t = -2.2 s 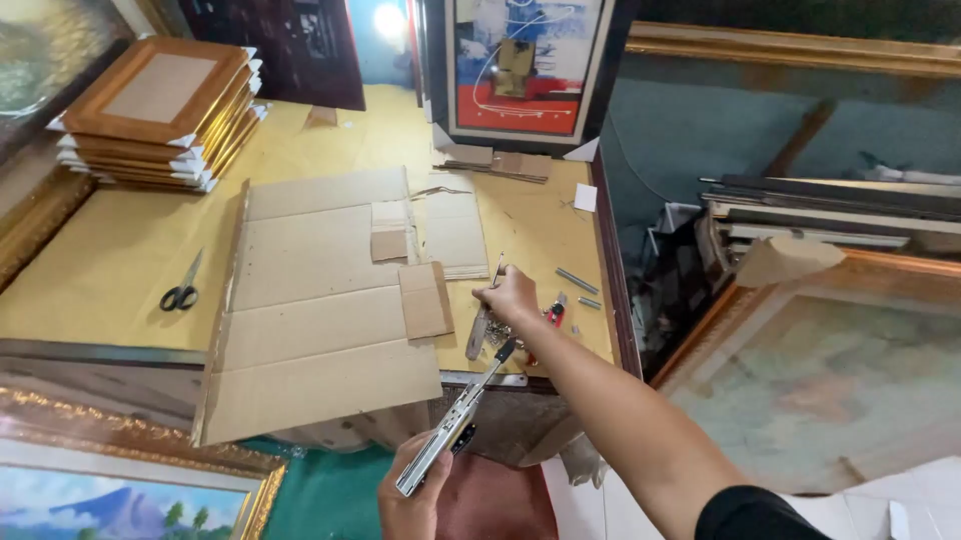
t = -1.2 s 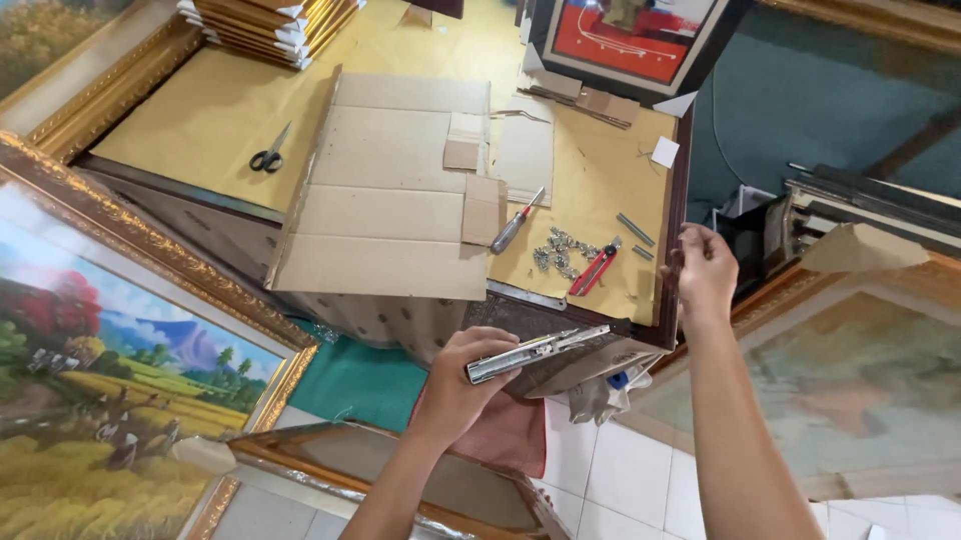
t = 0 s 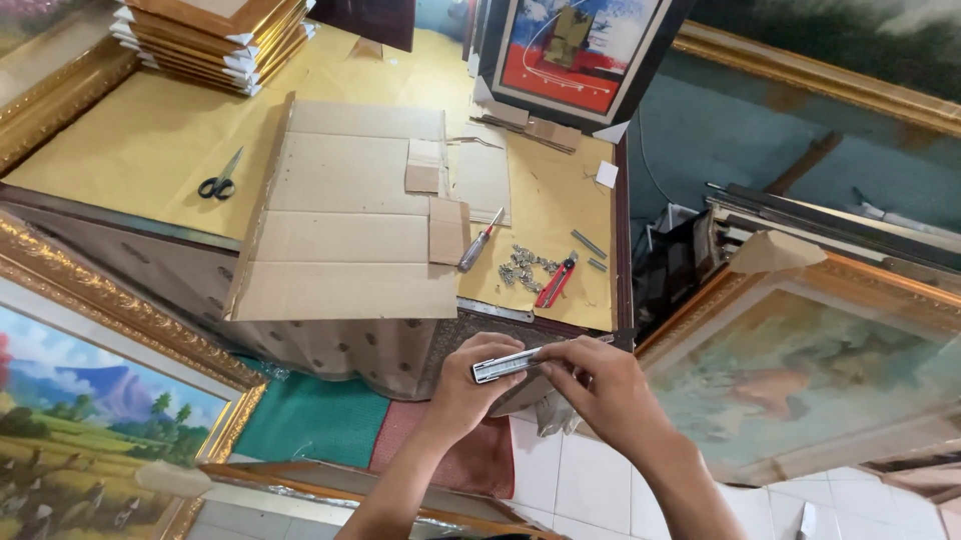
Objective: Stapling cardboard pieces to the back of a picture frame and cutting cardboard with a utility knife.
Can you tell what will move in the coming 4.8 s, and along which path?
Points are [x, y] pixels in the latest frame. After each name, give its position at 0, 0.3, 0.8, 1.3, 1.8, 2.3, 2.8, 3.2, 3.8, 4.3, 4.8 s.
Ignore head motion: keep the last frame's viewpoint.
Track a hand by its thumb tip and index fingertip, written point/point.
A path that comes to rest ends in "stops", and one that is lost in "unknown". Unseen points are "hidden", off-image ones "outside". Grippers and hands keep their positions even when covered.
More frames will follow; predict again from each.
metal staple gun: [514, 363] [518, 356] [510, 376] [519, 360] [506, 367] [515, 353] [517, 355] [518, 357] [530, 320] [514, 329] [529, 307]
short strip of staples: [598, 266] [598, 266] [598, 266] [598, 266] [598, 266] [598, 266] [598, 266] [598, 266] [597, 266] [603, 289] [545, 338]
left hand: [526, 377]/[528, 358] [524, 373]/[524, 351] [529, 391]/[530, 370] [518, 376]/[516, 363] [508, 379]/[510, 367] [516, 370]/[513, 353] [532, 369]/[530, 350] [536, 365]/[544, 344] [531, 333]/[531, 320] [513, 342]/[511, 334] [547, 322]/[528, 315]
right hand: [544, 369]/[535, 360] [535, 381]/[518, 358] [530, 380]/[528, 372] [607, 272]/[609, 275] [587, 278]/[579, 281] [606, 249]/[606, 252] [548, 350]/[543, 336] [534, 361]/[538, 353] [598, 263]/[603, 267] [601, 294]/[596, 289] [550, 344]/[547, 325]

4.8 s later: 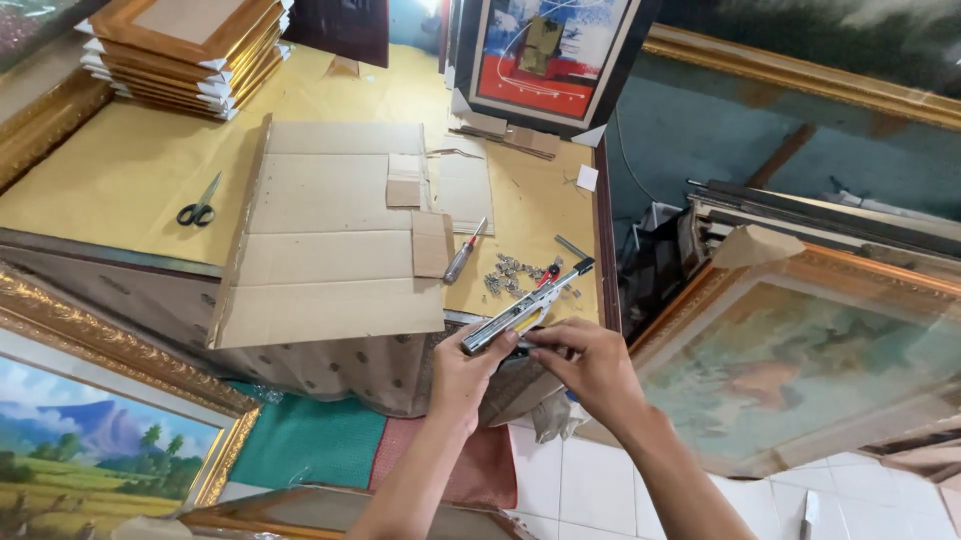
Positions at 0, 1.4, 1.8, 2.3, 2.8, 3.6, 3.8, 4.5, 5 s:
metal staple gun: [510, 316] [514, 303] [520, 312] [497, 330] [496, 352] [485, 364] [484, 369] [497, 376] [506, 376]
short strip of staples: [529, 347] hidden hidden [588, 292] [521, 335] [499, 358] [494, 366] [507, 374] [523, 370]
left hand: [529, 331]/[510, 325] [520, 324]/[509, 327] [526, 333]/[516, 332] [501, 350]/[496, 341] [507, 368]/[500, 355] [501, 379]/[493, 366] [502, 383]/[494, 369] [513, 392]/[508, 377] [516, 395]/[514, 377]
right hand: [533, 353]/[528, 334] [536, 354]/[542, 331] [531, 339]/[534, 333] [573, 301]/[582, 296] [534, 337]/[518, 322] [517, 356]/[493, 338] [519, 359]/[498, 343] [530, 367]/[519, 362] [544, 370]/[535, 359]

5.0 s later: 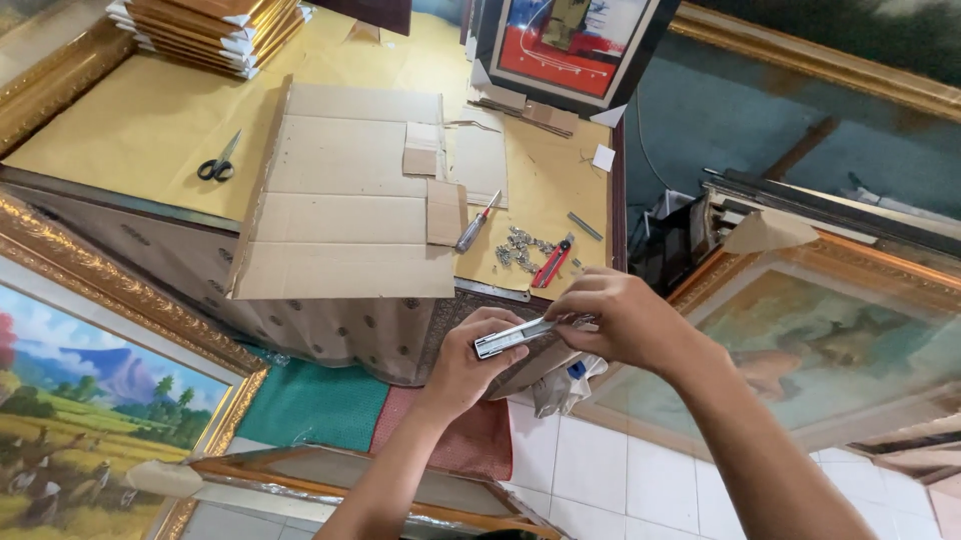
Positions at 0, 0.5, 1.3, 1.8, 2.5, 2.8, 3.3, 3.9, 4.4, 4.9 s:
metal staple gun: [517, 336] [515, 332] [513, 339] [516, 339] [519, 335] [521, 321] [510, 313] [501, 319] [496, 324] [501, 327]
short strip of staples: [535, 330] [532, 326] [529, 334] [531, 334] [537, 330] [561, 295] [556, 343] [549, 323] [541, 334] [548, 324]
left hand: [526, 355]/[525, 338] [526, 352]/[523, 335] [530, 354]/[526, 338] [534, 355]/[530, 340] [537, 353]/[535, 335] [529, 341]/[527, 323] [520, 334]/[515, 316] [520, 337]/[519, 319] [519, 340]/[519, 319] [528, 343]/[523, 326]
right hand: [554, 331]/[547, 321] [558, 330]/[547, 317] [551, 339]/[539, 332] [558, 340]/[543, 333] [558, 334]/[550, 328] [579, 313]/[580, 296] [522, 326]/[513, 311] [518, 323]/[511, 317] stops

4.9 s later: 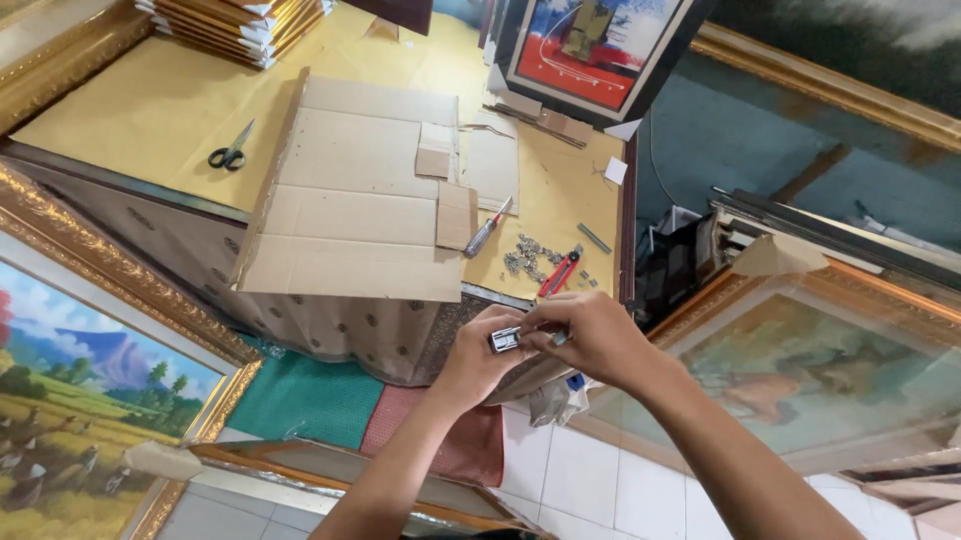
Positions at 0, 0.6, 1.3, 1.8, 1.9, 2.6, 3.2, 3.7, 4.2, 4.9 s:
metal staple gun: [510, 337] [525, 323] [522, 314] [525, 321] [519, 327] [512, 337] [513, 337] [517, 336] [502, 333] [513, 320]
short strip of staples: [560, 337] [673, 257] [612, 277] [573, 291] [551, 319] [522, 333] [516, 335] hidden hidden hidden
left hand: [538, 356]/[533, 338] [526, 346]/[521, 335] [524, 333]/[518, 322] [528, 341]/[526, 325] [528, 345]/[524, 327] [528, 355]/[524, 337] [534, 354]/[530, 335] [515, 354]/[510, 343] [499, 350]/[500, 341] [508, 338]/[507, 327]
right hand: [529, 338]/[524, 332] [629, 240]/[628, 245] [585, 291]/[592, 281] [577, 303]/[571, 266] [564, 325]/[545, 308] [536, 339]/[521, 328] [546, 343]/[534, 332] [626, 300]/[626, 291] [599, 275]/[591, 281] [592, 254]/[591, 252]

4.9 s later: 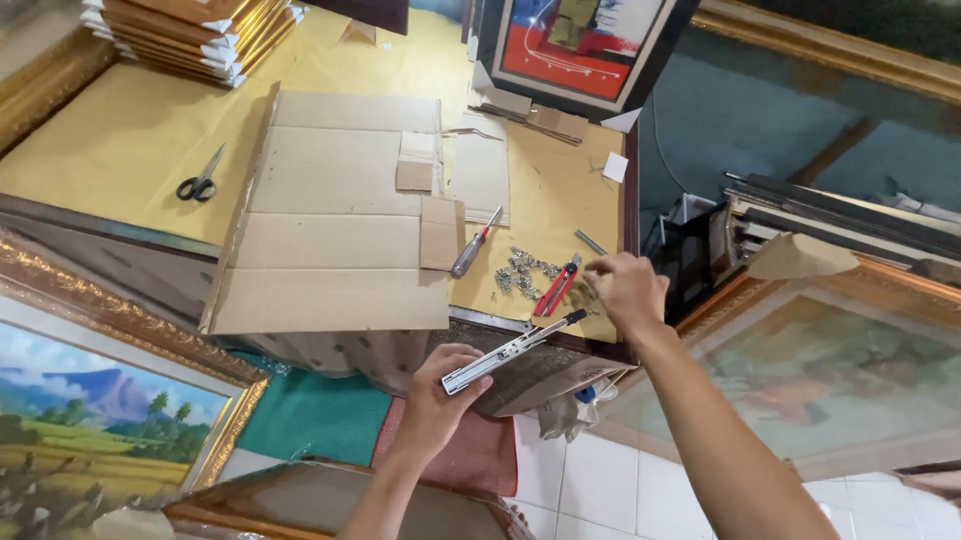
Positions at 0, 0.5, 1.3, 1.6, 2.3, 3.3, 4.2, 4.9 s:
metal staple gun: [495, 359] [487, 375] [493, 376] [503, 370] [486, 397] [508, 376] [505, 388] [516, 380]
left hand: [490, 379]/[490, 366] [498, 392]/[490, 375] [487, 394]/[492, 383] [489, 388]/[497, 383] [505, 409]/[507, 397] [509, 399]/[510, 383] [519, 411]/[518, 386] [513, 403]/[519, 383]
right hand: [586, 271]/[585, 268] [523, 376]/[515, 366] [465, 432]/[459, 409] [465, 433]/[466, 413] [495, 409]/[491, 399] [486, 422]/[489, 427] [511, 407]/[514, 405] [498, 421]/[506, 432]

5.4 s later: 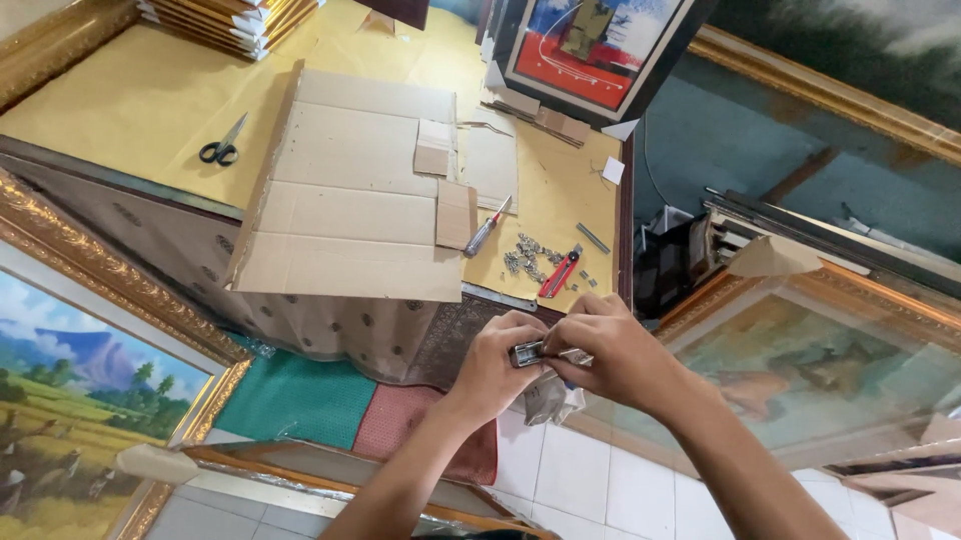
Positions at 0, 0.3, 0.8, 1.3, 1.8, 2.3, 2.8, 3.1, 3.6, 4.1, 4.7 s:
metal staple gun: [533, 353] [535, 355] [552, 343] [549, 342] [544, 352] [546, 354] [560, 342] [571, 342] [569, 343] [569, 335] [526, 325]
left hand: [549, 368]/[549, 349] [553, 369]/[547, 352] [557, 367]/[558, 343] [558, 360]/[562, 340] [561, 370]/[559, 347] [561, 371]/[560, 349] [568, 362]/[564, 345] [580, 365]/[574, 348] [577, 363]/[572, 346] [573, 355]/[566, 341] [525, 341]/[522, 332]
right hand: [552, 360]/[556, 352] [554, 362]/[559, 352] [560, 363]/[566, 361] [552, 352]/[560, 362] [560, 357]/[573, 358] [550, 365]/[574, 369] [611, 333]/[629, 346] [595, 358]/[610, 367] [605, 339]/[622, 351] [644, 302]/[656, 313] [596, 270]/[595, 273]

